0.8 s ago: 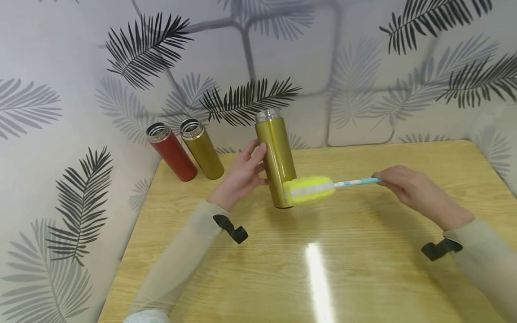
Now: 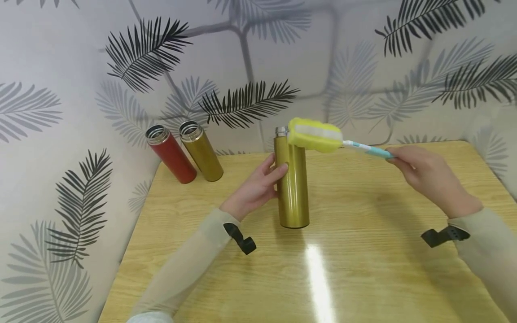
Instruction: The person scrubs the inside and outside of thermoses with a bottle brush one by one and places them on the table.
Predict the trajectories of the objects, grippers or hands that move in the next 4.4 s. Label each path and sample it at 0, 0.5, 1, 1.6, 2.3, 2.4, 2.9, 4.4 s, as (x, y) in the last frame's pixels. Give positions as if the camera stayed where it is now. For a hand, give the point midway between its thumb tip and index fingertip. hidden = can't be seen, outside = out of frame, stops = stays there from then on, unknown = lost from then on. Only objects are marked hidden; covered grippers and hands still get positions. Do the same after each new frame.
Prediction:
gold thermos: (292, 179) (288, 177) (282, 163) (281, 160) (289, 174) (290, 173) (282, 158) (292, 175)
yellow sponge bottle brush: (344, 144) (341, 156) (335, 179) (338, 184) (342, 147) (341, 148) (334, 171) (343, 148)
left hand: (287, 156) (283, 161) (275, 150) (271, 147) (285, 159) (284, 159) (272, 148) (286, 162)
right hand: (379, 161) (374, 168) (369, 181) (371, 182) (374, 162) (372, 163) (364, 177) (373, 165)

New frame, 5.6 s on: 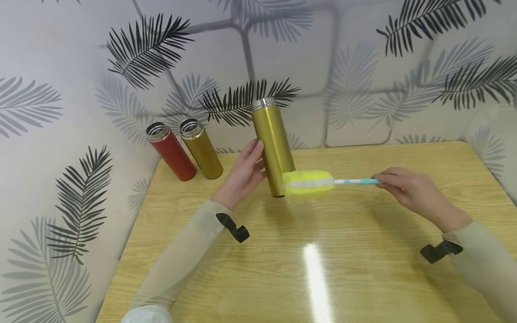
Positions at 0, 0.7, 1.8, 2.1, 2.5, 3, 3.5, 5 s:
gold thermos: (275, 148) (287, 167) (279, 155) (282, 156) (287, 164) (289, 167) (293, 171) (281, 153)
yellow sponge bottle brush: (338, 181) (342, 153) (335, 185) (335, 187) (339, 169) (342, 158) (341, 144) (337, 177)
left hand: (265, 142) (283, 156) (273, 151) (274, 153) (279, 158) (285, 165) (290, 167) (273, 153)
right hand: (368, 182) (375, 163) (366, 182) (368, 181) (373, 170) (375, 165) (376, 156) (370, 176)

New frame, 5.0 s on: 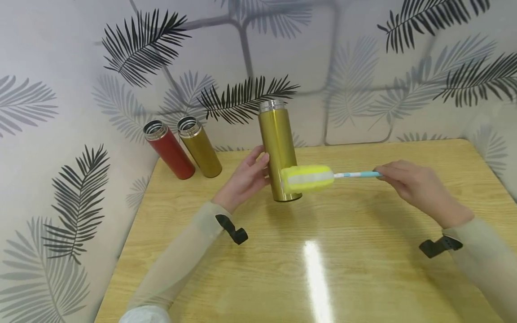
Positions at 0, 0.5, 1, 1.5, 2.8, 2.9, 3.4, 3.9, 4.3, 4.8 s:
gold thermos: (280, 152) (289, 166) (289, 160) (283, 151) (287, 162) (287, 165) (290, 166) (283, 151) (275, 146) (270, 146)
yellow sponge bottle brush: (337, 176) (341, 152) (340, 142) (337, 169) (345, 152) (345, 147) (346, 140) (342, 166) (340, 185) (341, 198)
left hand: (272, 152) (285, 159) (283, 155) (277, 149) (284, 160) (284, 162) (289, 159) (277, 149) (270, 145) (266, 146)
right hand: (370, 175) (376, 158) (372, 157) (369, 174) (378, 158) (379, 155) (379, 155) (372, 171) (370, 185) (376, 194)

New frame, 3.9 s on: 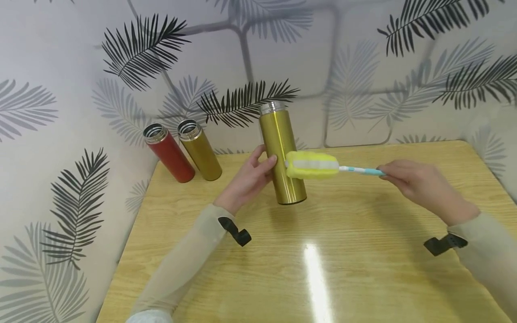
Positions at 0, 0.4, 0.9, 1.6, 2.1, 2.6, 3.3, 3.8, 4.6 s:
gold thermos: (283, 154) (275, 149) (270, 149) (272, 154) (277, 149) (276, 150) (268, 148) (269, 148) (251, 147)
yellow sponge bottle brush: (343, 169) (340, 188) (341, 202) (330, 184) (320, 184) (332, 177) (322, 185) (328, 176) (334, 188)
left hand: (277, 152) (270, 148) (266, 149) (273, 154) (278, 151) (278, 153) (271, 150) (271, 151) (256, 151)
right hand: (372, 174) (371, 189) (377, 197) (369, 186) (355, 185) (365, 180) (357, 184) (363, 177) (369, 189)

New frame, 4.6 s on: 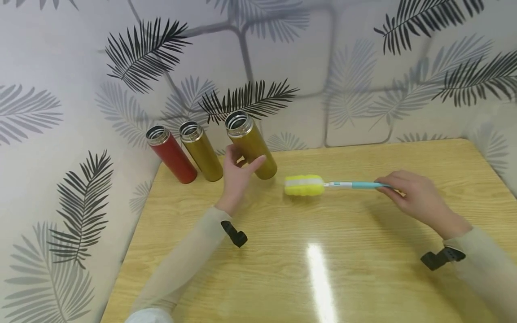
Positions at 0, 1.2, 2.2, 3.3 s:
gold thermos: (251, 145) (242, 148) stops
yellow sponge bottle brush: (334, 185) (349, 191) (389, 186) hidden
left hand: (256, 150) (245, 150) (262, 184) unknown
right hand: (368, 186) (383, 195) (417, 199) unknown

